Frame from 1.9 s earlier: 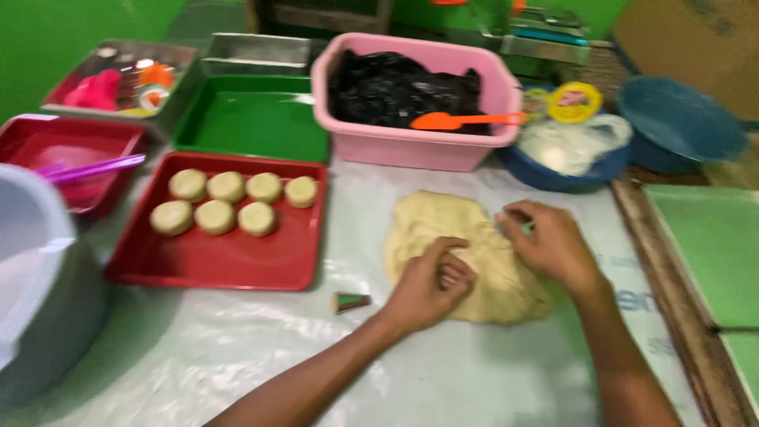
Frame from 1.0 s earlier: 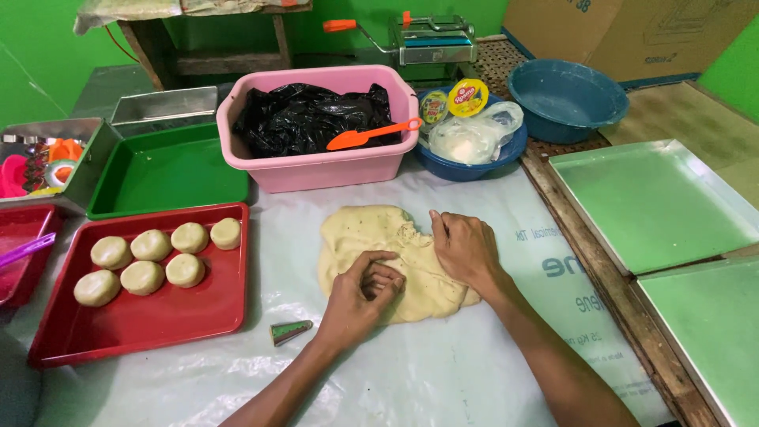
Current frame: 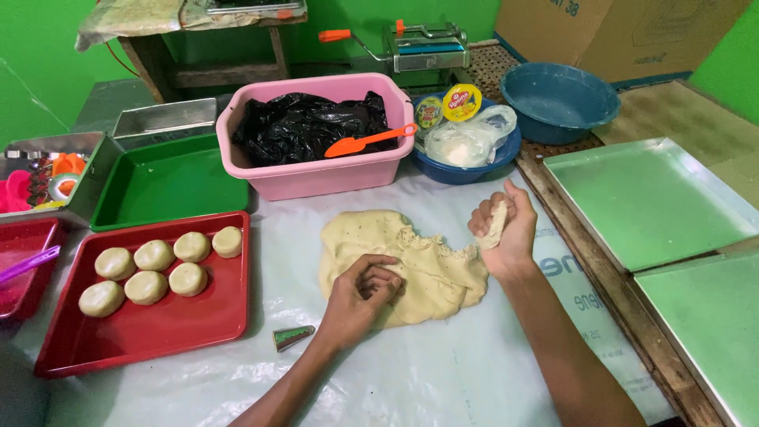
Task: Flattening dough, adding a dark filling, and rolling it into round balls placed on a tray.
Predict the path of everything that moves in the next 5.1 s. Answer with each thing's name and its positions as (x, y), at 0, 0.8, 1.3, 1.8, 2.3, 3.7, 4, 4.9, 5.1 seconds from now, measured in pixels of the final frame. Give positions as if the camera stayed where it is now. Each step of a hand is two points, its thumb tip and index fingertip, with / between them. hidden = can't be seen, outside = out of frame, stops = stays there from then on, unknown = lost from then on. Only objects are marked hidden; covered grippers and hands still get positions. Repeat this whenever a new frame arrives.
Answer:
small lump of dough: (495, 225) (408, 268) (355, 285) (353, 281) (363, 287) (365, 278) (358, 273) stops
left hand: (398, 285)/(397, 265) (378, 258)/(389, 254) (352, 245)/(365, 301) (377, 263)/(365, 307) (376, 261)/(366, 303) (347, 244)/(386, 248) (391, 271)/(396, 258) (383, 264)/(372, 303) (381, 267)/(399, 260)
right hand: (511, 180)/(503, 212) (384, 278)/(383, 252) (450, 232)/(465, 255) (430, 253)/(429, 239) (436, 243)/(428, 238) (389, 284)/(378, 256) (384, 285)/(384, 267) (425, 237)/(419, 243) (421, 240)/(417, 251)

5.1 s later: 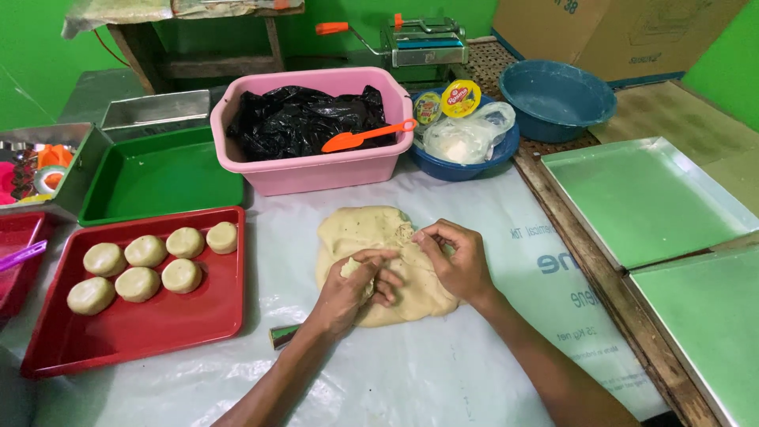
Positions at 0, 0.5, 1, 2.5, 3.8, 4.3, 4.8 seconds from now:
left hand: (379, 262)/(396, 255) (391, 267)/(398, 258) (349, 236)/(358, 295) (311, 231)/(389, 243) (365, 241)/(365, 279) (367, 247)/(357, 290) (371, 249)/(361, 286)
right hand: (420, 235)/(416, 246) (415, 237)/(413, 250) (413, 239)/(411, 252) (374, 218)/(391, 259) (400, 232)/(404, 206) (416, 248)/(418, 232) (426, 238)/(419, 236)

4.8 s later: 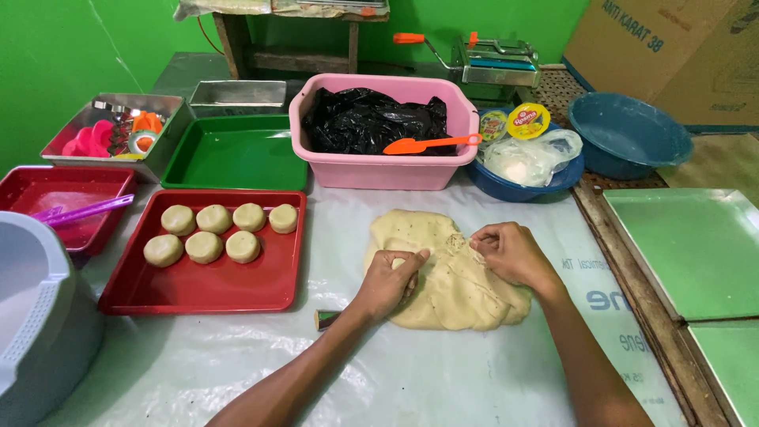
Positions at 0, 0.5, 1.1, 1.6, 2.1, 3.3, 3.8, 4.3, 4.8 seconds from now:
small lump of dough: (400, 266) (402, 275) (397, 261) (398, 266) (399, 273) (402, 271) (476, 255) (418, 266) (402, 264)
left hand: (427, 252)/(413, 286) (416, 244)/(421, 252) (427, 255)/(429, 247) (416, 247)/(404, 289) (409, 240)/(404, 289) (377, 234)/(433, 250) (389, 228)/(440, 247) (379, 227)/(421, 229) (431, 246)/(442, 240)
right hand: (478, 251)/(471, 248) (454, 245)/(443, 234) (430, 265)/(427, 254) (443, 246)/(441, 240) (440, 238)/(437, 234) (392, 285)/(394, 244) (454, 227)/(462, 258) (426, 264)/(403, 249) (404, 277)/(404, 229)

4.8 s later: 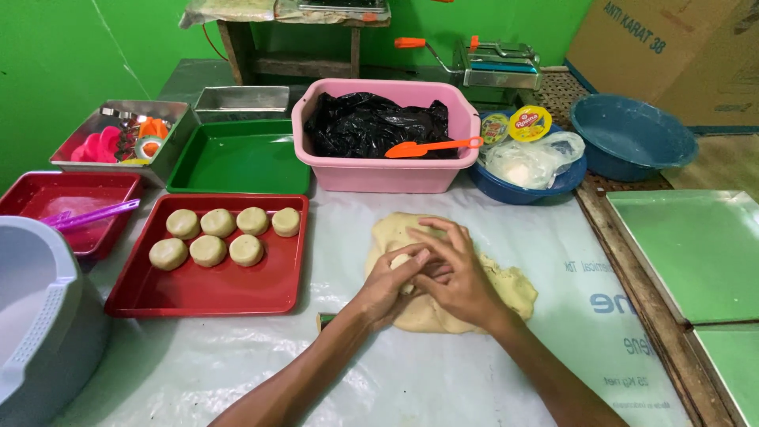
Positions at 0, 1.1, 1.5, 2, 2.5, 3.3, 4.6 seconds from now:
left hand: (431, 249)/(442, 243) (427, 258)/(416, 291) (428, 260)/(415, 290) (426, 259)/(417, 286) (407, 235)/(425, 250) (417, 247)/(410, 291) (406, 240)/(398, 274)
right hand: (404, 281)/(404, 232) (467, 254)/(464, 246) (470, 252)/(464, 247) (477, 244)/(467, 241) (434, 267)/(416, 246) (441, 252)/(437, 232) (426, 259)/(421, 244)

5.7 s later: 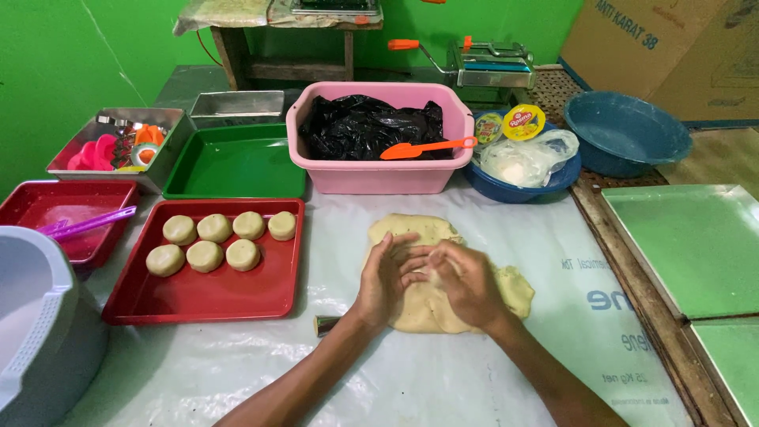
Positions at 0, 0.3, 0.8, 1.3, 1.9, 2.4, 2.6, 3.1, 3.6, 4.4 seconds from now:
small lump of dough: (440, 272) (392, 278) (397, 261) (390, 271) (414, 265) (407, 286) (403, 295) (413, 285) (449, 295) (413, 286)
left hand: (386, 231)/(418, 235) (373, 227)/(408, 223) (431, 255)/(435, 245) (393, 224)/(397, 279) (387, 218)/(430, 239) (395, 237)/(459, 260) (366, 227)/(424, 212) (361, 227)/(394, 183) (439, 320)/(451, 218) (397, 258)/(370, 180)
right hand: (438, 256)/(433, 274) (401, 296)/(384, 261) (405, 286)/(416, 223) (418, 266)/(417, 232) (406, 279)/(406, 240) (438, 272)/(443, 278) (382, 309)/(382, 271) (427, 298)/(425, 229) (444, 312)/(438, 239) (451, 279)/(398, 244)

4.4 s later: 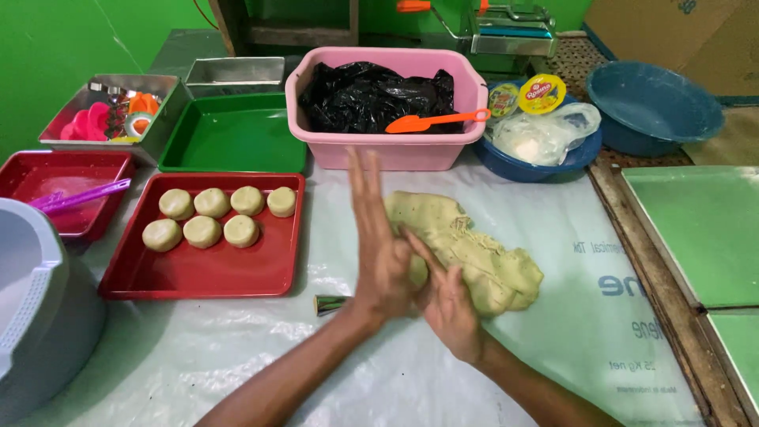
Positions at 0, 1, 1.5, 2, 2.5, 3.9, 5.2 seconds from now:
small lump of dough: (417, 272) (484, 283) (473, 278) (443, 267) (401, 261) (428, 259) (433, 263)
left hand: (400, 244)/(373, 157) (516, 368)/(480, 234) (498, 341)/(462, 221) (459, 270)/(426, 200) (373, 200)/(372, 164) (439, 259)/(437, 261) (450, 274)/(438, 226)
right hand: (457, 264)/(402, 226) (528, 225)/(477, 174) (524, 230)/(476, 179) (506, 245)/(458, 193) (398, 322)/(403, 231) (415, 274)/(414, 233) (416, 269)/(418, 256)

